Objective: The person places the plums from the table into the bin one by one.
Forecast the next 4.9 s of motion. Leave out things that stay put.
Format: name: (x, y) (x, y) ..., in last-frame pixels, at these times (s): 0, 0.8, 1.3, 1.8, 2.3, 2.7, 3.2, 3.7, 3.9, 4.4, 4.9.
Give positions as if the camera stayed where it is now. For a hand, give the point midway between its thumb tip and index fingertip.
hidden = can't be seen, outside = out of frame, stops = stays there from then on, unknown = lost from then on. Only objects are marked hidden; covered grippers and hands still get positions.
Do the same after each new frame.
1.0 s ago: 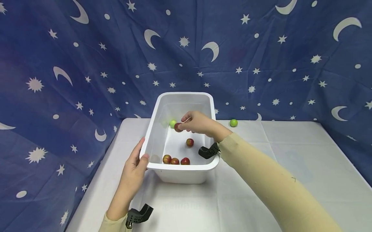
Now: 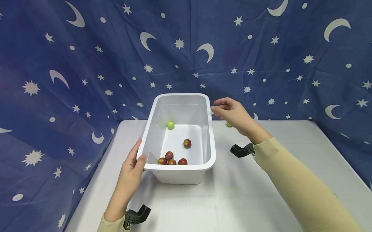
green plum: (229, 124) (229, 124) (230, 123) (230, 122) (230, 123) (231, 122) (234, 122) (228, 114) (226, 111) (218, 105) (210, 102)
right hand: (212, 106) (230, 118) (232, 120) (232, 122) (232, 123) (232, 123) (234, 123) (228, 114) (226, 111) (217, 105) (209, 103)

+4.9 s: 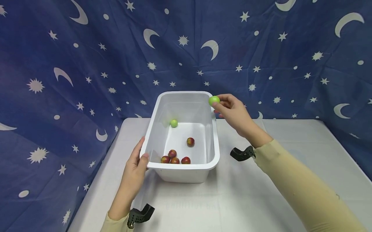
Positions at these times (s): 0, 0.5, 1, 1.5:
green plum: (214, 101) (197, 95) (182, 103) hidden
right hand: (213, 101) (196, 95) (181, 105) unknown

